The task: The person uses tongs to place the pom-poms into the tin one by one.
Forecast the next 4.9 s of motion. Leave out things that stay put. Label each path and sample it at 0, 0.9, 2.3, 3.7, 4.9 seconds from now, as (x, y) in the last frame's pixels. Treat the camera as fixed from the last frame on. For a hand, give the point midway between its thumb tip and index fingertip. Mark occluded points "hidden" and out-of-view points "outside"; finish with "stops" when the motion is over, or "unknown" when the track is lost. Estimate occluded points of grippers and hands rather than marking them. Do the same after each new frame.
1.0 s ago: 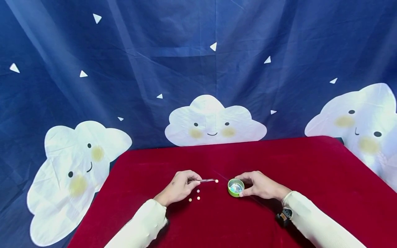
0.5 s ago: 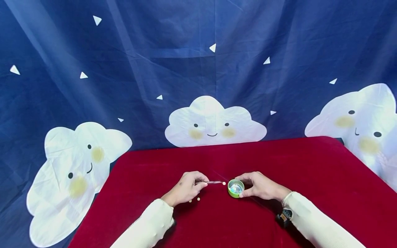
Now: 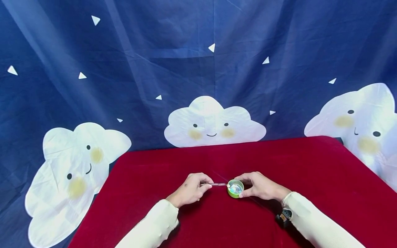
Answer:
metal tweezers: (218, 185) (217, 185) (192, 187) (188, 189) (215, 182)
small pale pom-pom: (198, 192) (198, 192) (198, 192) (198, 188) (226, 183)
left hand: (211, 187) (210, 188) (184, 191) (182, 192) (208, 185)

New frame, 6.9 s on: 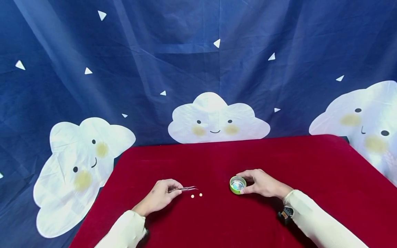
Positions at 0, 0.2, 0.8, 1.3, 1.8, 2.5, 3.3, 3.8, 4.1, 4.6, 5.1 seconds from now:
metal tweezers: (187, 188) (184, 190) (182, 195) (181, 195) (184, 190) (203, 180) (220, 179) (222, 181) (221, 182) (215, 181) (209, 180)
small pale yellow pom-pom: (192, 196) (192, 196) (192, 196) (191, 197) (195, 190) (214, 181) (230, 180) (232, 184) (232, 185) hidden hidden
left hand: (180, 192) (178, 195) (174, 199) (174, 199) (177, 193) (196, 184) (213, 181) (215, 184) (214, 185) (208, 183) (202, 184)

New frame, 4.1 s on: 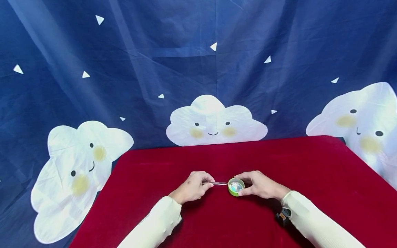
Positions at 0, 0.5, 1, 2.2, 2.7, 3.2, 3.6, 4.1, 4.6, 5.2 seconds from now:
metal tweezers: (219, 183) (213, 182) (207, 182) (188, 193) (188, 196) (188, 196) (189, 192) (196, 186) (204, 183) (214, 180)
small pale yellow pom-pom: (199, 197) (199, 197) (199, 197) (199, 197) (199, 197) (198, 196) (199, 193) (206, 187) (214, 184) (225, 182)
left hand: (212, 186) (207, 185) (200, 185) (181, 197) (181, 200) (181, 199) (182, 196) (189, 190) (197, 186) (208, 183)

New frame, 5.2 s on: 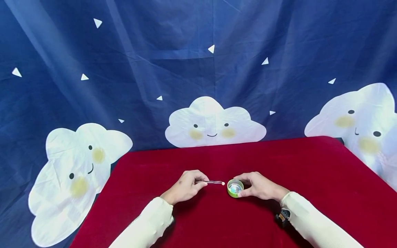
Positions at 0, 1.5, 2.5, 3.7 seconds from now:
metal tweezers: (213, 182) (218, 184) (199, 180) (182, 186)
left hand: (206, 185) (212, 187) (193, 184) (176, 192)

